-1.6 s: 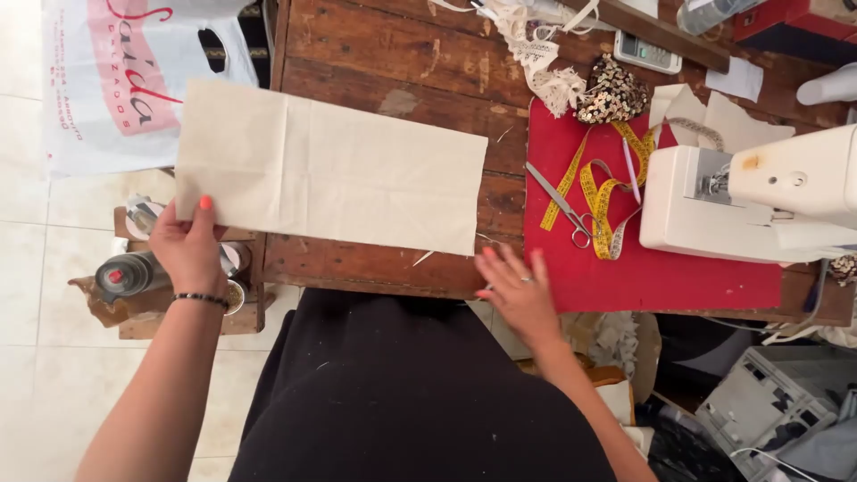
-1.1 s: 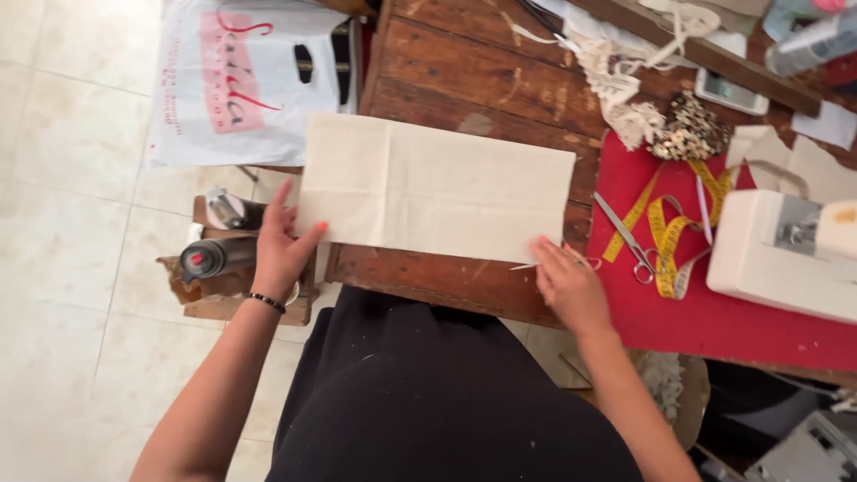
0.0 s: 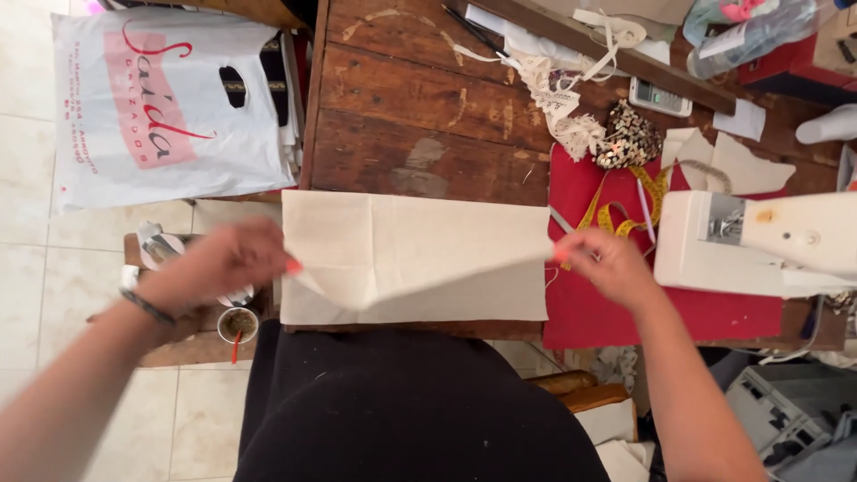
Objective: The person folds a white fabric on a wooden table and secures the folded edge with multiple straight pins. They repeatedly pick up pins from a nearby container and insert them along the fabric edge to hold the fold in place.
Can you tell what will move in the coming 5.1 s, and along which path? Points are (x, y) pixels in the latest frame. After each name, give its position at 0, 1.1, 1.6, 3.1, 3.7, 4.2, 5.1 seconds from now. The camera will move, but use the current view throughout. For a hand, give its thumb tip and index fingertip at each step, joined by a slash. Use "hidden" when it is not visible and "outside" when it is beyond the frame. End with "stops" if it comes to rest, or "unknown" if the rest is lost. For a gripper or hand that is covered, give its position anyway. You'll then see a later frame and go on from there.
white fabric piece: (416, 254) (433, 186) (423, 198) (398, 201) (406, 205) (412, 191) (379, 195)
left hand: (288, 276)/(296, 273) (314, 295)/(313, 291) (288, 326)/(304, 314) (424, 345)/(420, 307) (388, 309)/(388, 252) (369, 280)/(360, 225) (270, 177)/(254, 183)
right hand: (562, 255)/(557, 253) (556, 307)/(540, 303) (546, 312)/(534, 306) (447, 202)/(475, 152) (491, 311)/(513, 249) (474, 289)/(501, 244) (552, 229)/(561, 221)

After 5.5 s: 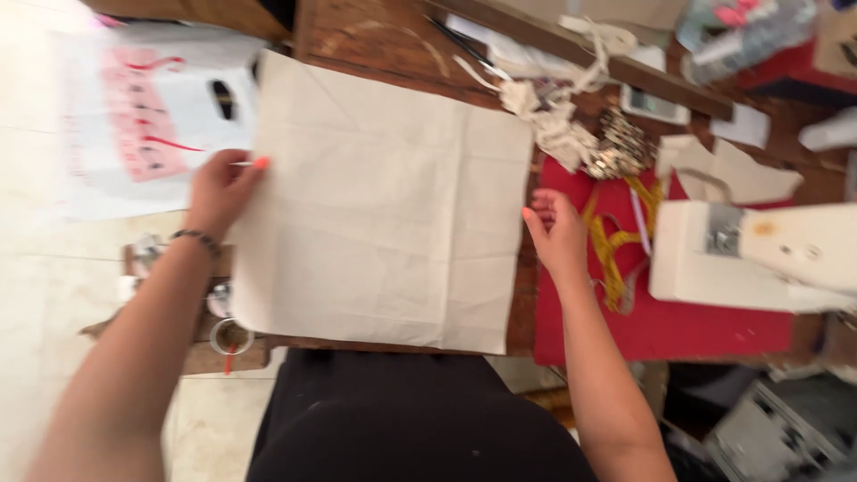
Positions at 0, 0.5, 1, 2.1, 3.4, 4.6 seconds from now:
white fabric piece: (384, 214) (390, 209) (407, 208) (377, 233) (415, 98) (402, 187)
left hand: (265, 169)/(251, 158) (264, 154)/(255, 150) (278, 157)/(272, 151) (253, 214)/(241, 203) (267, 163)/(216, 228) (465, 319)/(456, 312)
right hand: (526, 208)/(540, 193) (514, 175)/(528, 172) (539, 177)/(578, 151) (506, 271)/(528, 241) (666, 270)/(645, 247) (485, 317)/(489, 313)

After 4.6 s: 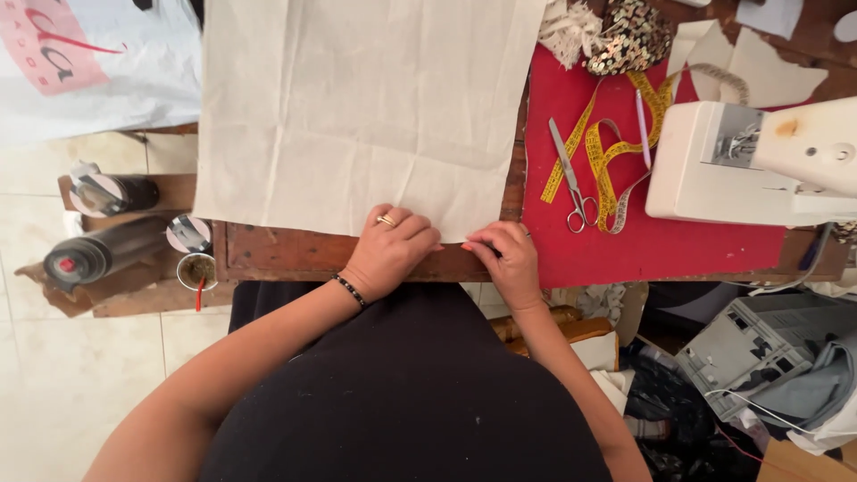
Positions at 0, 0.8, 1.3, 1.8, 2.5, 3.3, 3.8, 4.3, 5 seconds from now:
white fabric piece: (364, 87) (363, 110) (358, 112) (357, 120) (357, 123) (358, 124) (355, 122) (365, 122) (365, 126)
left hand: (444, 243)/(434, 237) (449, 243)/(435, 237) (445, 232)/(434, 227) (456, 291)/(463, 261) (456, 296)/(465, 259) (455, 292)/(471, 252) (452, 291)/(469, 251) (439, 262)/(443, 241) (422, 234)/(413, 227)
right hand: (466, 241)/(470, 237) (465, 241)/(476, 241) (465, 239)/(476, 241) (465, 240)/(477, 239) (479, 249)/(489, 241) (482, 244)/(495, 243) (497, 248)/(507, 247) (465, 229)/(462, 218) (441, 238)/(448, 237)

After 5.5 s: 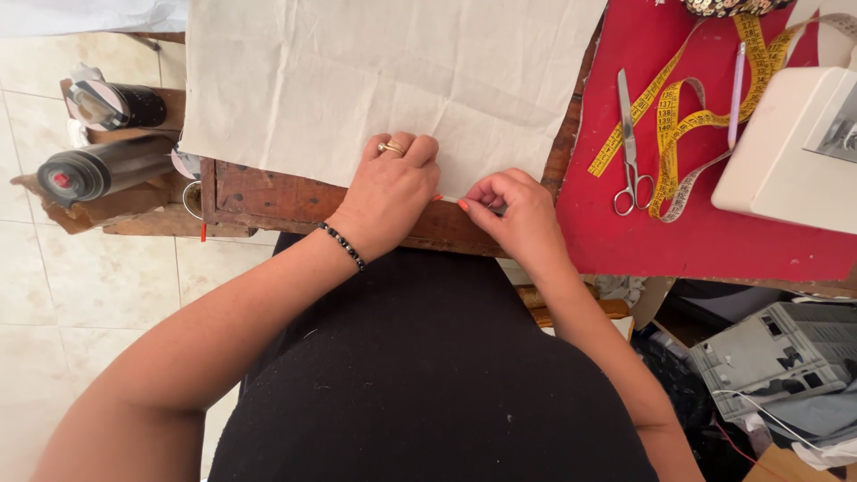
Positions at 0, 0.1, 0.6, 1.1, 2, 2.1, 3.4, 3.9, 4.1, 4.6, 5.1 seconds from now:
left hand: (434, 189)/(423, 179) (432, 190)/(423, 178) (448, 264)/(462, 225) (457, 268)/(472, 214) (463, 260)/(478, 208) (464, 260)/(478, 208) (385, 187)/(379, 186) (376, 164)/(372, 171) (371, 167)/(368, 171) (387, 236)/(394, 218) (396, 247)/(397, 209)
right hand: (466, 207)/(473, 202) (466, 206)/(473, 199) (464, 206)/(473, 200) (488, 208)/(496, 203) (507, 212)/(517, 208) (516, 214)/(526, 212) (414, 191)/(422, 187) stops

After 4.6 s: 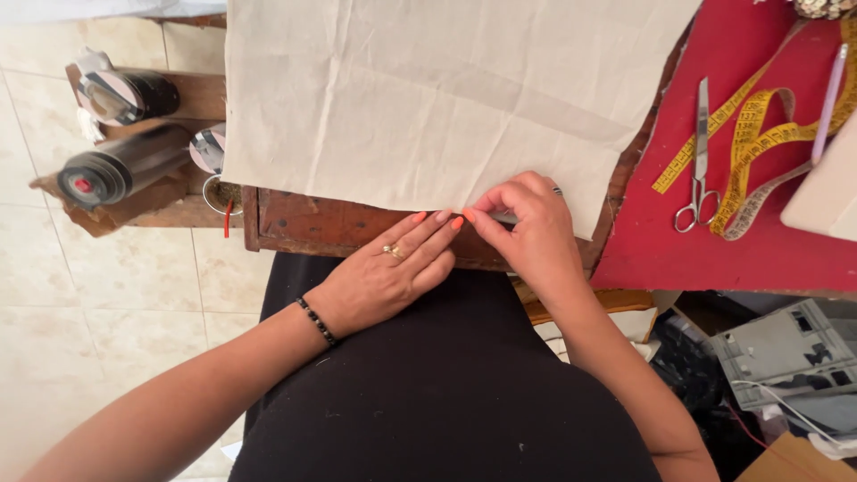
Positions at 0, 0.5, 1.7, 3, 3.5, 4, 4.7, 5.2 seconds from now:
white fabric piece: (442, 70) (438, 85) (438, 88) (431, 84) (427, 86) (462, 76) (454, 76) (454, 78)
left hand: (447, 271)/(455, 251) (453, 278)/(455, 239) (468, 274)/(480, 231) (504, 275)/(523, 242) (501, 272)/(522, 243) (491, 255)/(497, 238) (427, 199)/(415, 197) (421, 188)/(401, 194)
right hand: (467, 215)/(481, 213) (469, 213)/(482, 211) (500, 215)/(509, 214) (542, 259)/(542, 228) (574, 263)/(578, 235) (521, 220)/(517, 206) (447, 207)/(455, 204) (447, 207)/(455, 206)

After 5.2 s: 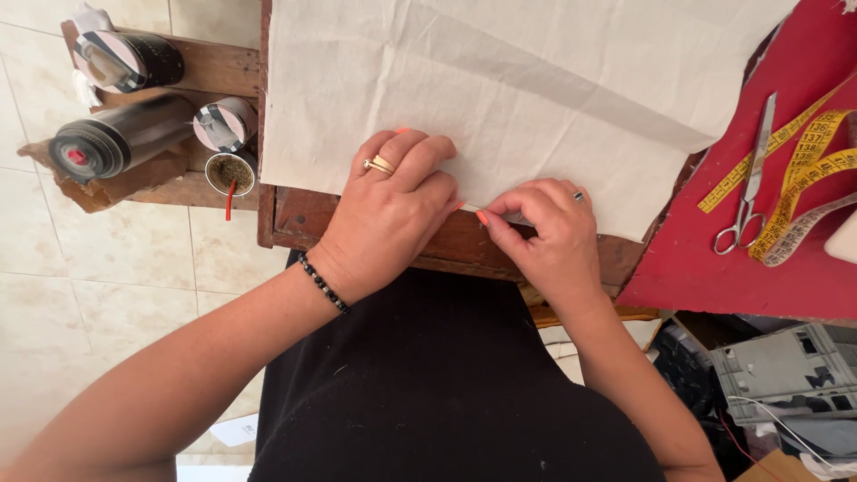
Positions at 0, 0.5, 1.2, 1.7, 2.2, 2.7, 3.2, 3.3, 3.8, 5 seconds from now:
white fabric piece: (506, 70) (510, 71) (522, 57) (511, 57) (508, 45) (497, 38) (480, 31) (474, 26) (455, 27) (417, 9)
left hand: (457, 190)/(435, 196) (455, 196)/(435, 197) (422, 190)/(402, 195) (407, 195)/(381, 194) (363, 179)/(340, 188) (356, 178)/(336, 188) (315, 175)/(288, 181) (307, 174)/(285, 182) (294, 176)/(281, 187) (258, 170)/(246, 179)
right hand: (481, 213)/(491, 213) (500, 216)/(478, 208) (496, 207)/(456, 213) (448, 229)/(435, 207) (434, 241)/(420, 205) (405, 244)/(387, 197) (396, 245)/(377, 198) (396, 247)/(376, 198) (367, 245)/(343, 190) (318, 242)/(288, 180)

